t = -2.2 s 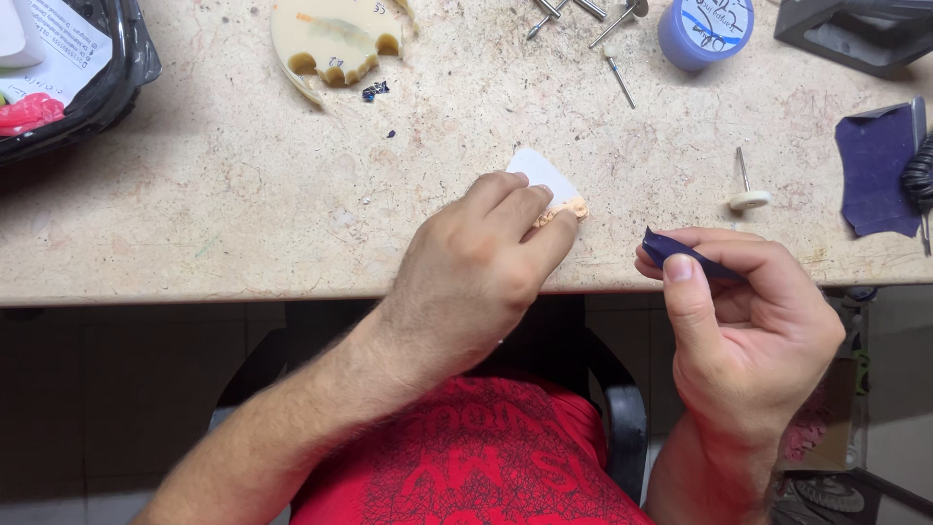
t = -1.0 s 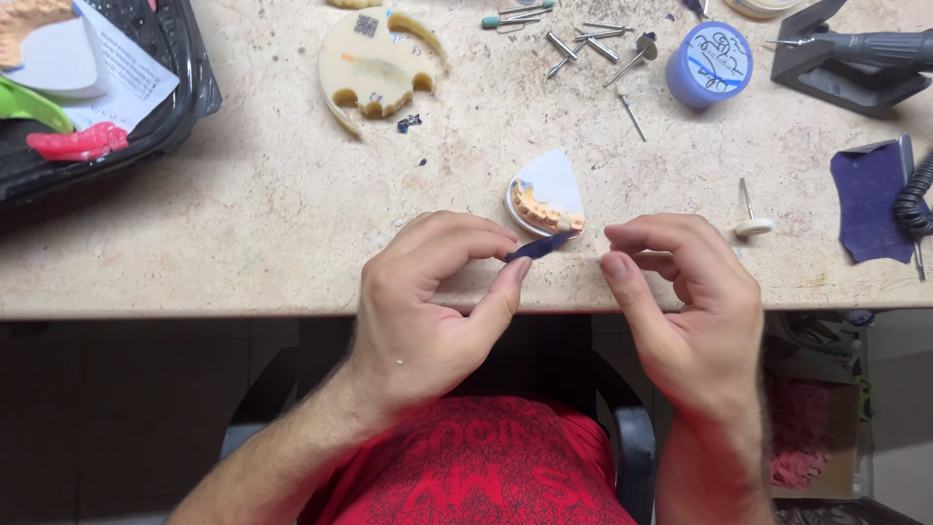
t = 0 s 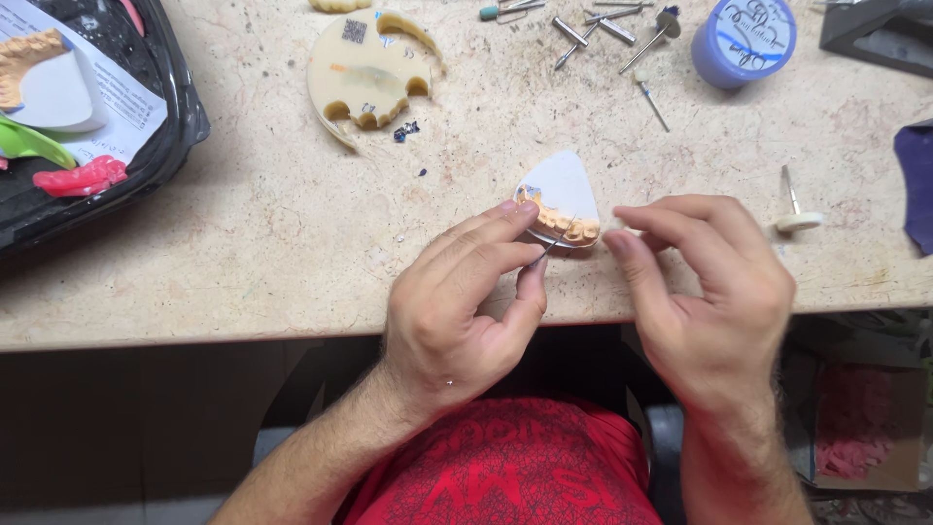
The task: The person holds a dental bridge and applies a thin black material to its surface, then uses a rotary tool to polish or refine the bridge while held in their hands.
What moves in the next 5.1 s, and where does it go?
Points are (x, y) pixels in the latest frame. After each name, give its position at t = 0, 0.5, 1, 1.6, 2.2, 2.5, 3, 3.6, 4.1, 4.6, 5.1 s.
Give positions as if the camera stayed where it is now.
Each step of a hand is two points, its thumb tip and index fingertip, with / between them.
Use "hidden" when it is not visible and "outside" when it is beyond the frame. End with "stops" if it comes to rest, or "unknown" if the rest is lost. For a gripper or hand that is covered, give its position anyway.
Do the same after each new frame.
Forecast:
small piece of dark blue articulating paper: (548, 249) (560, 251) (560, 247) (562, 244) (562, 243) (560, 245) (557, 246) (416, 191) (411, 204) (406, 218) (406, 218)
dental model on a white base: (558, 201) (561, 201) (558, 200) (557, 202) (553, 200) (554, 197) (574, 238) stops
small white dental crown: (614, 226) (594, 235) (579, 232) hidden hidden hidden hidden hidden hidden (745, 135) (732, 110)
left hand: (534, 268)/(528, 247) (538, 276)/(537, 257) (537, 277)/(533, 256) (535, 277)/(534, 258) (549, 276)/(539, 252) (546, 274)/(542, 256) (545, 273)/(544, 252) (420, 221)/(401, 211) (552, 266)/(571, 207) (670, 182)/(714, 109) (652, 125)/(704, 81)
right hand: (610, 234)/(623, 215) (591, 250)/(605, 220) (584, 253)/(592, 222) (578, 253)/(590, 226) (591, 263)/(584, 225) (597, 264)/(584, 225) (600, 268)/(585, 221) (575, 261)/(586, 230) (588, 252)/(587, 233) (732, 152)/(701, 108) (757, 133)/(720, 74)

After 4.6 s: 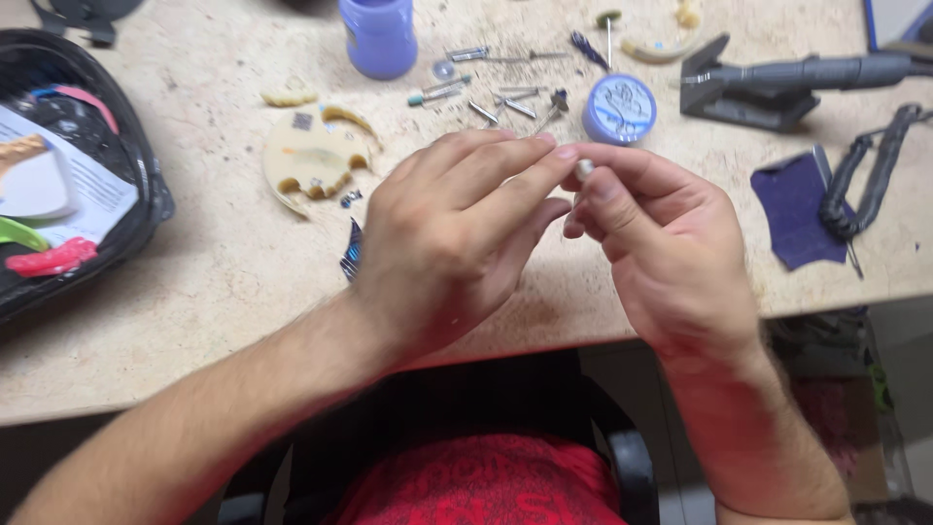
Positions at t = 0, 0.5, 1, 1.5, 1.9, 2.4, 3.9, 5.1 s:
small white dental crown: (585, 171) (554, 160) (538, 148) (523, 137) (512, 129) (524, 164) (533, 176) hidden
gray rotary handpiece with coiled cord: (824, 73) (824, 73) (744, 67) (673, 62) (621, 58) (599, 150) (588, 170) (604, 195)
left hand: (548, 210)/(560, 154) (526, 169)/(549, 135) unknown
right hand: (595, 185)/(571, 155) (612, 170)/(582, 130) (819, 166)/(820, 128) (805, 132)/(836, 117) (597, 74)/(638, 79) (532, 231)/(607, 191) (540, 235)/(596, 211) (574, 230)/(539, 156)

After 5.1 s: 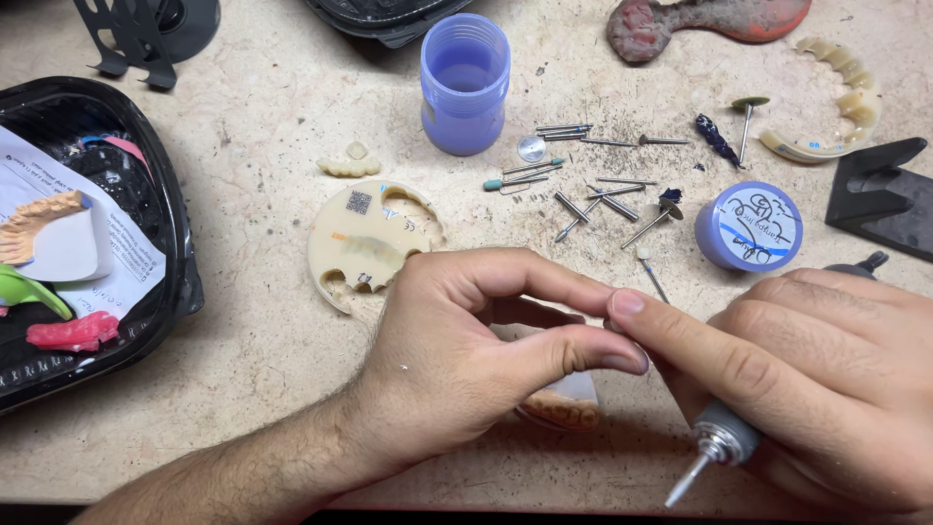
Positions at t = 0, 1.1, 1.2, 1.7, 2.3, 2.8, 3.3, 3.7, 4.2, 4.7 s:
small white dental crown: hidden (635, 336) (636, 329) (613, 321) (619, 320) stops
gray rotary handpiece with coiled cord: (736, 426) (793, 423) (797, 412) (778, 397) (714, 345) (707, 345) stops
left hand: (604, 343)/(619, 306) (609, 341)/(642, 316) (607, 345)/(642, 316) (590, 343)/(629, 315) (590, 325)/(632, 295) (575, 325)/(627, 295) (566, 329)/(622, 295) (544, 342)/(621, 291) (586, 325)/(631, 299) (582, 322)/(631, 299)
right hand: (662, 372)/(631, 290) (660, 358)/(652, 298) (657, 346)/(649, 290) (656, 371)/(647, 271) (610, 365)/(696, 341) (610, 368)/(685, 344) (610, 364)/(688, 349) (613, 362)/(689, 347) (616, 368)/(679, 345) (617, 366)/(680, 346)

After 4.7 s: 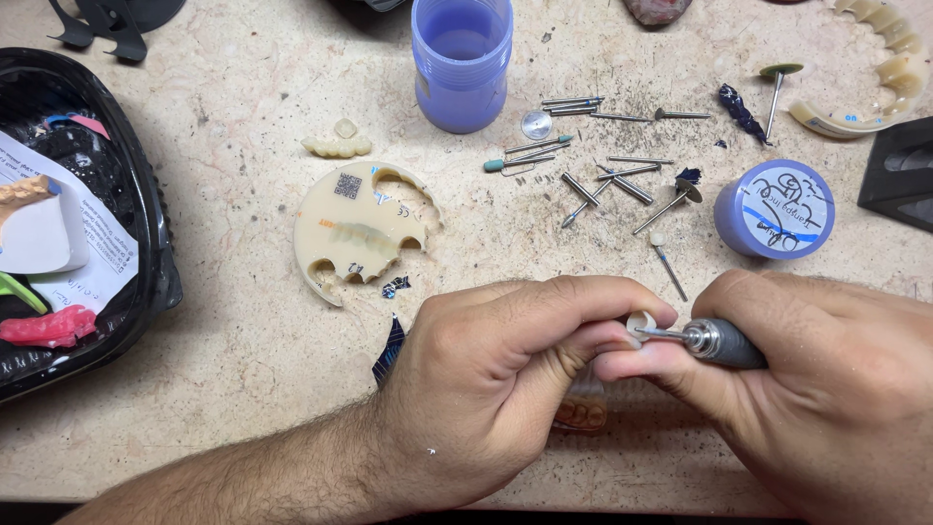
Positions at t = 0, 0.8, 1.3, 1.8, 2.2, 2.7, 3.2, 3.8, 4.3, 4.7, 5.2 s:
dental model on a white base: (579, 401) (579, 401) (579, 401) (556, 347) (558, 315) (569, 301) (578, 291) (576, 292) (575, 314) (583, 462) (569, 479)
small white dental crown: (640, 325) (644, 323) (635, 328) (627, 332) (641, 291) (646, 286) (649, 281) (649, 272) (657, 302) (661, 477) hidden
gray rotary handpiece with coiled cord: (732, 344) (732, 354) (808, 418) (753, 431) outside outside outside outside outside outside (782, 345)
left hand: (595, 325)/(654, 299) (604, 331)/(651, 302) (637, 356)/(658, 304) (539, 401)/(558, 292) (564, 386)/(576, 252) (593, 368)/(590, 219) (598, 362)/(592, 213) (594, 360)/(584, 218) (594, 394)/(583, 234) outside/(595, 381) (572, 495)/(563, 400)
right hand: (631, 367)/(702, 345) (631, 368)/(714, 354) (677, 329)/(659, 252) (646, 348)/(625, 302) (660, 309)/(657, 272) (646, 323)/(650, 258) (643, 335)/(674, 262) (650, 322)/(682, 255) (668, 333)/(678, 285) (662, 521)/(672, 459) outside/(695, 483)

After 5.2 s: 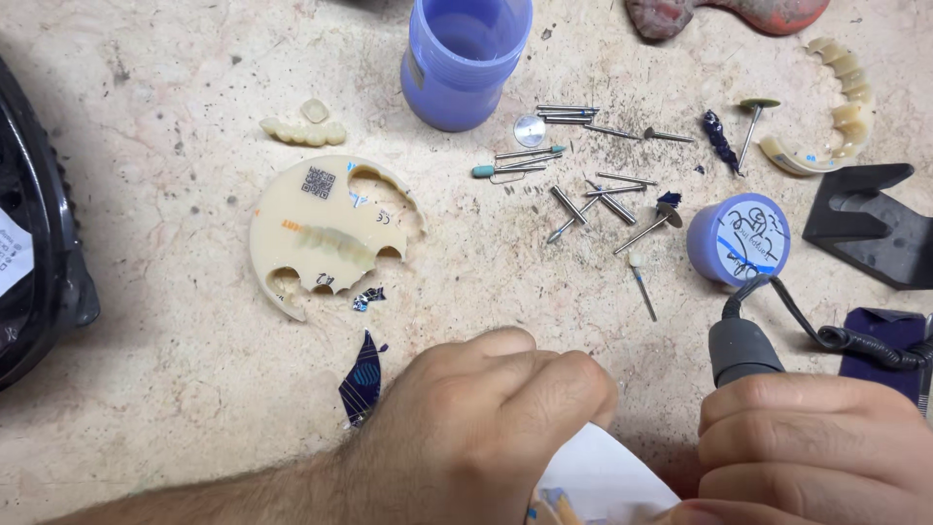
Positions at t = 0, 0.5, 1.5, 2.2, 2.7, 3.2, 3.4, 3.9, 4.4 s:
small piece of dark blue articulating paper: (362, 379) (362, 379) (362, 379) (362, 379) (362, 379) (451, 439) (489, 463) outside (649, 419)
dental model on a white base: (598, 489) (592, 495) (598, 468) (595, 423) (599, 457) (599, 457) (599, 457) (599, 457) (614, 436)
gray rotary handpiece with coiled cord: (746, 365) (801, 391) outside outside (916, 236) outside stops
left hand: (594, 502)/(587, 416) (593, 494)/(576, 439) outside/(584, 419) (567, 469)/(600, 358) (416, 506)/(417, 480) (378, 456)/(374, 457) outside outside (621, 483)/(609, 457)
right hand: (684, 521)/(688, 484) outside/(675, 500) (759, 445)/(747, 416) outside (912, 250)/(906, 178) unknown

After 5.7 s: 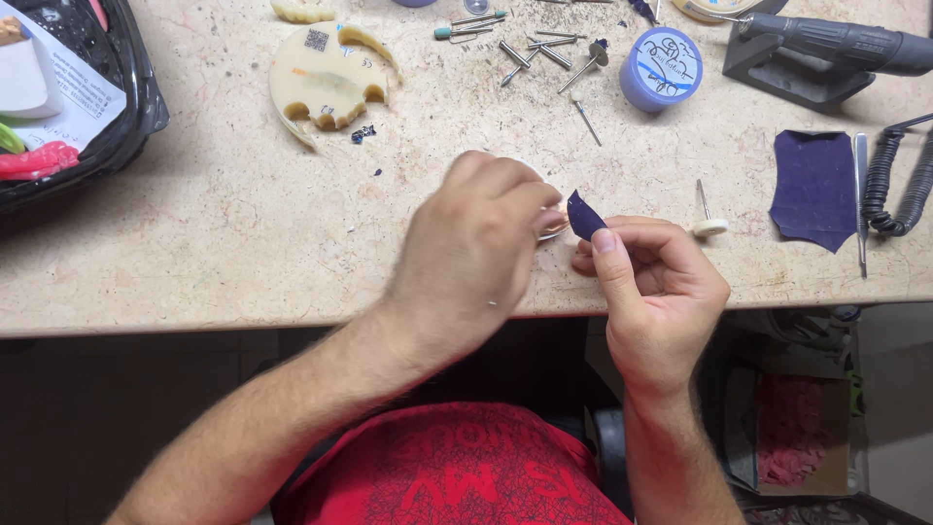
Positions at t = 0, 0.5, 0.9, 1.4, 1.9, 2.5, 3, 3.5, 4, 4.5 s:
small piece of dark blue articulating paper: (585, 217) (572, 225) (570, 219) (572, 219) (572, 222) (567, 228) (583, 217) (601, 220) (599, 225) (588, 229)
dental model on a white base: (553, 222) (535, 209) (533, 198) (536, 199) (539, 201) (528, 200) (544, 224) (539, 215) (534, 205) (538, 200)
left hand: (541, 225)/(543, 213) (528, 228)/(535, 206) (552, 242)/(549, 223) (557, 244)/(547, 230) (550, 250)/(545, 237) (538, 251)/(545, 211) (523, 230)/(531, 210) (553, 232)/(539, 230) (543, 233)/(532, 224) (550, 247)/(544, 225)
right hand: (602, 238)/(606, 234) (592, 236)/(596, 234) (588, 239)/(597, 237) (589, 240)/(598, 238) (588, 237)/(596, 235) (587, 239)/(595, 235) (603, 235)/(614, 230) (617, 237)/(626, 237) (614, 245)/(621, 240) (606, 249)/(611, 245)

